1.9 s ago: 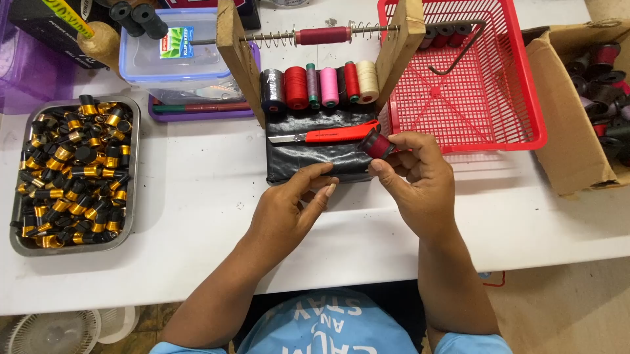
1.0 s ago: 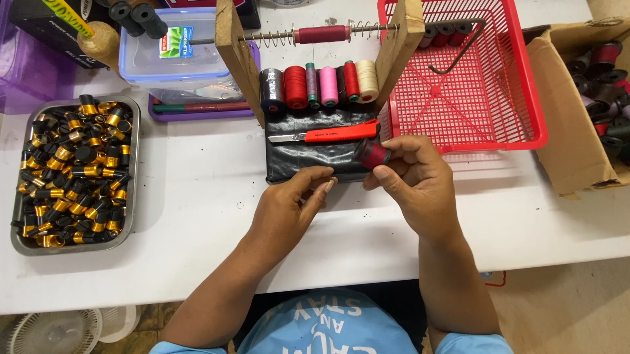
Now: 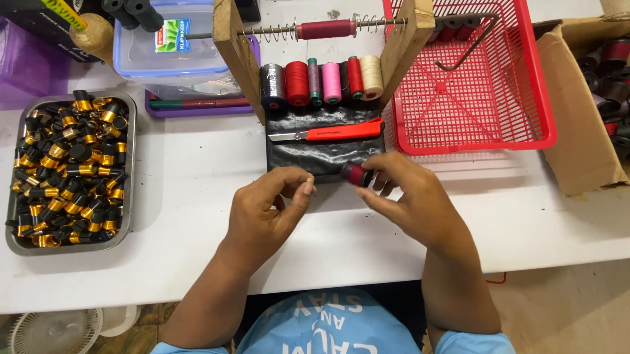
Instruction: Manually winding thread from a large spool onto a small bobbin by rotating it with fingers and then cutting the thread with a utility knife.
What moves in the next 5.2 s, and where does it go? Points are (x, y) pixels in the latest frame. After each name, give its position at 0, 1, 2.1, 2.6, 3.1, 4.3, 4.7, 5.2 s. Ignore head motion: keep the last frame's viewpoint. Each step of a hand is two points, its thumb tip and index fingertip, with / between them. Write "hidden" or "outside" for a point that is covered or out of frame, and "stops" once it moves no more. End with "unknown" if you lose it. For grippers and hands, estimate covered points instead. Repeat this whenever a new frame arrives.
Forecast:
small black bobbin with maroon thread: (356, 175) (386, 153) (349, 183) (367, 157) (371, 155) (369, 216) (342, 203) (369, 157)
left hand: (310, 185)/(313, 180) (331, 188)/(333, 182) (307, 177)/(313, 170) (321, 190)/(327, 186) (323, 187)/(329, 183) (324, 182)/(333, 170) (295, 175)/(303, 178) (320, 196)/(325, 197)
right hand: (359, 192)/(361, 163) (387, 170)/(401, 145) (350, 203)/(353, 175) (365, 173)/(377, 149) (372, 173)/(386, 148) (385, 233)/(377, 197) (350, 221)/(347, 192) (367, 175)/(380, 148)

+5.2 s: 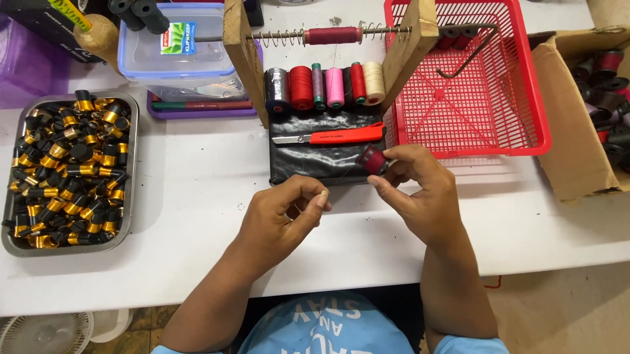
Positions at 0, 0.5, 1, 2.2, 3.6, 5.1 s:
small black bobbin with maroon thread: (373, 161) (380, 167) (372, 191) (369, 167) (343, 209) (378, 166)
left hand: (325, 199)/(330, 200) (334, 195)/(338, 184) (331, 192)/(339, 177) (332, 194)/(334, 183) (313, 182)/(317, 168) (336, 195)/(339, 179)
right hand: (370, 179)/(383, 152) (385, 185)/(394, 158) (382, 211)/(383, 179) (370, 184)/(380, 157) (354, 224)/(349, 196) (377, 185)/(391, 158)

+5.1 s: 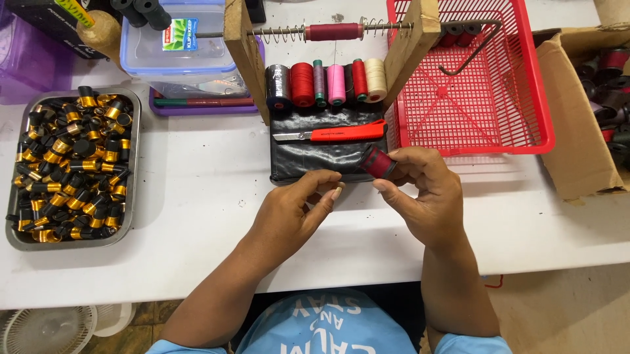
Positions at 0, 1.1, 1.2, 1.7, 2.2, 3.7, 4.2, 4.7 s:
small black bobbin with maroon thread: (379, 163) (346, 191) (351, 180) (360, 168) (368, 167) (380, 163) (370, 209) (355, 175)
left hand: (337, 192)/(340, 176) (316, 178)/(321, 170) (321, 182)/(325, 179) (325, 187)/(329, 184) (331, 189)/(337, 179) (341, 199)/(345, 191) (333, 187)/(337, 178) (315, 182)/(322, 183)
right hand: (378, 182)/(392, 155) (355, 208)/(356, 181) (355, 198)/(359, 172) (361, 185)/(369, 160) (368, 182)/(380, 158) (390, 172)/(393, 154) (385, 217)/(377, 191) (356, 191)/(363, 163)

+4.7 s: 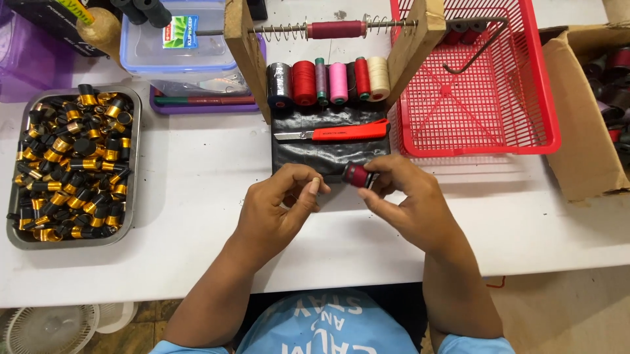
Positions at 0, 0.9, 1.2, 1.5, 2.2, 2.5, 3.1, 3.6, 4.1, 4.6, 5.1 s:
small black bobbin with maroon thread: (357, 176) (369, 159) (373, 156) (380, 158) (380, 164) (377, 173) (345, 216) (366, 169) (367, 172) (364, 180) (369, 184)
left hand: (317, 184)/(324, 184) (323, 187)/(329, 186) (330, 190)/(336, 190) (335, 191)/(337, 188) (340, 192)/(345, 179) (339, 193)/(347, 178) (312, 175)/(318, 167) (333, 193)/(336, 190) (346, 206)/(350, 174) (348, 214)/(356, 179) (349, 222)/(359, 181)
right hand: (358, 192)/(366, 164) (375, 177)/(380, 156) (378, 174)/(389, 152) (381, 176)/(394, 151) (386, 181)/(394, 156) (387, 191)/(391, 163) (351, 230)/(348, 204) (368, 187)/(377, 160) (374, 184)/(372, 159) (377, 181)/(358, 164) (358, 194)/(360, 171)

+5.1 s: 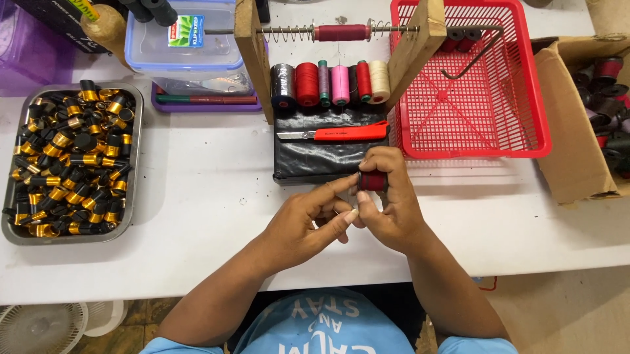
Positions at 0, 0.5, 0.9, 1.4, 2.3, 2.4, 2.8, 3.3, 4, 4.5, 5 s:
small black bobbin with maroon thread: (372, 181) (374, 180) (370, 180) (374, 182) (375, 182) (375, 185) (373, 178) (374, 178) (373, 176) (368, 168) (376, 158)
left hand: (352, 218)/(362, 178) (353, 222)/(362, 178) (353, 221)/(361, 178) (352, 221)/(362, 177) (355, 225)/(363, 178) (354, 226)/(364, 180) (355, 224)/(362, 175) (354, 225)/(362, 176) (357, 226)/(362, 175) (354, 220)/(357, 171) (347, 201)/(354, 193)
right hand: (361, 191)/(363, 169) (374, 183)/(371, 168) (364, 187)/(362, 170) (370, 187)/(370, 167) (371, 190)/(367, 169) (370, 193)/(370, 172) (369, 193)/(367, 164) (367, 191)/(369, 162) (370, 184)/(368, 161) (381, 180)/(368, 135) (381, 172)/(387, 145)

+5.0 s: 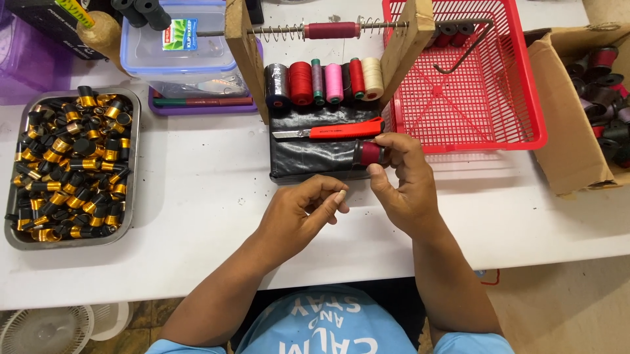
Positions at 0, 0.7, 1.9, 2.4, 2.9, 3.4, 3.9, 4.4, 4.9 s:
small black bobbin with maroon thread: (370, 153) (367, 170) (356, 158) (366, 131) (370, 127) (372, 139) (359, 196) (353, 157) (363, 138)
left hand: (342, 197)/(349, 189) (339, 190)/(347, 183) (290, 157)/(296, 153) (310, 172)/(316, 171) (314, 171)/(319, 172) (321, 169)/(325, 167) (317, 162)/(324, 157) (303, 165)/(309, 169) (317, 176)/(322, 175)
right hand: (376, 167)/(381, 140) (377, 183)/(377, 157) (361, 173)/(358, 143) (368, 147)/(374, 119) (374, 141)/(383, 116) (383, 150)/(382, 129) (377, 202)/(363, 173) (355, 173)/(355, 143) (364, 155)/(372, 127)

